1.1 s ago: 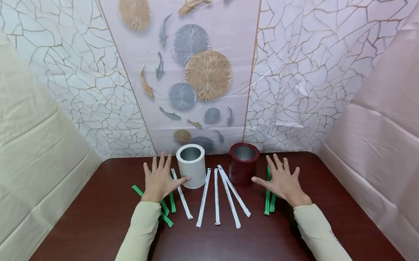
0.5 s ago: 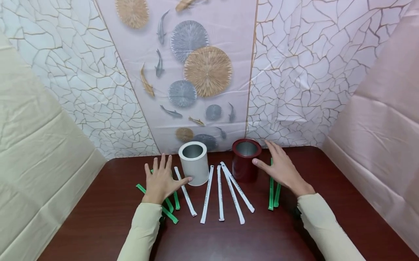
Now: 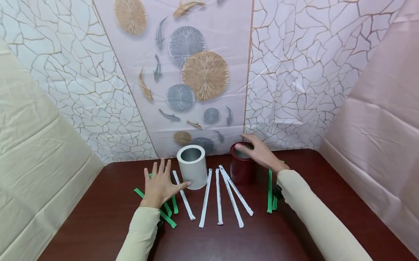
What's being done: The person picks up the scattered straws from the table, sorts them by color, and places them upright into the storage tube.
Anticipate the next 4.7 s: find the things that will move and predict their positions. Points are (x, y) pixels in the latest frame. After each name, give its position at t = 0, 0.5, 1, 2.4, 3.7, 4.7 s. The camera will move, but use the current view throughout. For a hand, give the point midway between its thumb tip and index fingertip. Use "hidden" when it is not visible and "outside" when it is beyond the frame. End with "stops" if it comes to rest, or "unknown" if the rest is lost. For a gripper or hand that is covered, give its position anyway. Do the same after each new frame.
green wrapped straw: (157, 209) (157, 209) (157, 209) (148, 198) (187, 138) (218, 115)
left hand: (184, 170) (180, 169) (150, 175) (152, 193) (193, 133) (225, 118)
right hand: (243, 139) (239, 146) stops

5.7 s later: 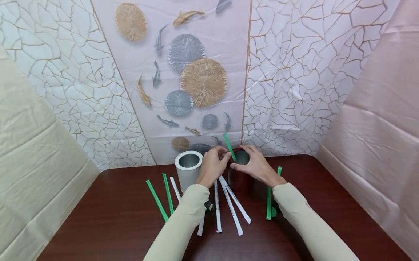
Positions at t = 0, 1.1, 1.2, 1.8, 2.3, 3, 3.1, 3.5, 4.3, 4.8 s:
green wrapped straw: (157, 200) (157, 200) (157, 200) (160, 201) (158, 199) (165, 161) (168, 154) (186, 132) (223, 129) (231, 150)
left hand: (233, 152) (159, 184) (159, 192) (163, 198) (161, 196) (169, 156) (173, 150) (192, 134) (228, 127) (235, 147)

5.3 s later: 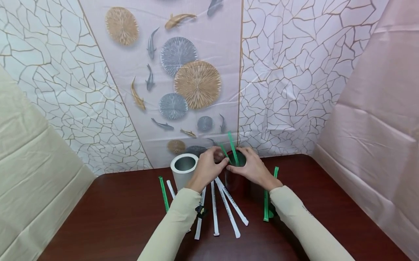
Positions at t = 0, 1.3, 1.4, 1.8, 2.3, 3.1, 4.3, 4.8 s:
green wrapped straw: (165, 199) (165, 199) (165, 199) (166, 201) (163, 171) (195, 126) (243, 138) (244, 156)
left hand: (230, 153) (169, 194) (169, 195) (169, 194) (166, 163) (202, 122) (246, 139) (241, 143)

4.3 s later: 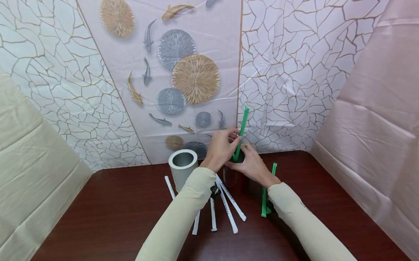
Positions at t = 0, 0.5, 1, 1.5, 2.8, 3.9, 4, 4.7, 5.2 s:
green wrapped straw: (242, 134) (244, 152) stops
green wrapped straw: (272, 188) (272, 188) (272, 188) (272, 188) (272, 188) (277, 164) (276, 156) (242, 128) (226, 151)
left hand: (245, 135) (240, 139) (220, 136) (242, 155) stops
right hand: (234, 151) (234, 151) (235, 151) (242, 144) (279, 173) (280, 153) (278, 145) (246, 126) (229, 149)

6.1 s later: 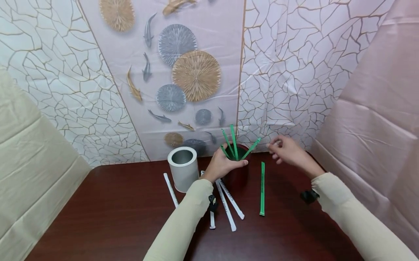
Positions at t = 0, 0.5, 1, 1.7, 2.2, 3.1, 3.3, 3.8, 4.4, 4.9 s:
green wrapped straw: (263, 188) (263, 188) (265, 187) (266, 142) (249, 131) (234, 156) stops
left hand: (245, 153) (245, 154) (245, 154) (245, 153) (246, 153) (246, 155) (245, 155) (245, 155) (210, 142) (195, 151)
right hand: (270, 145) (266, 179) (267, 178) (272, 131) (255, 128) (256, 134) (269, 133) (251, 149) (246, 153) (247, 153)

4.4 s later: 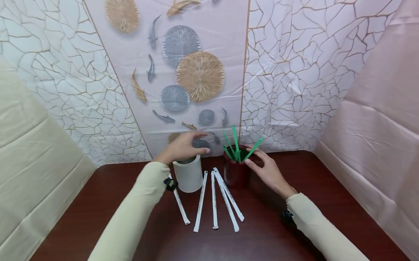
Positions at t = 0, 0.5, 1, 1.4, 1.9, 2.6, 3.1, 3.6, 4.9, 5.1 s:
white wrapped straw: (229, 194) (229, 194) (229, 194) (229, 194) (228, 195) (224, 194) (220, 195) (224, 191) (185, 156) (185, 160)
left hand: (213, 143) (199, 151) stops
right hand: (249, 154) (250, 153) (251, 174) (237, 194) (236, 198) (228, 193) (224, 193) (227, 192) (187, 153) (190, 152)

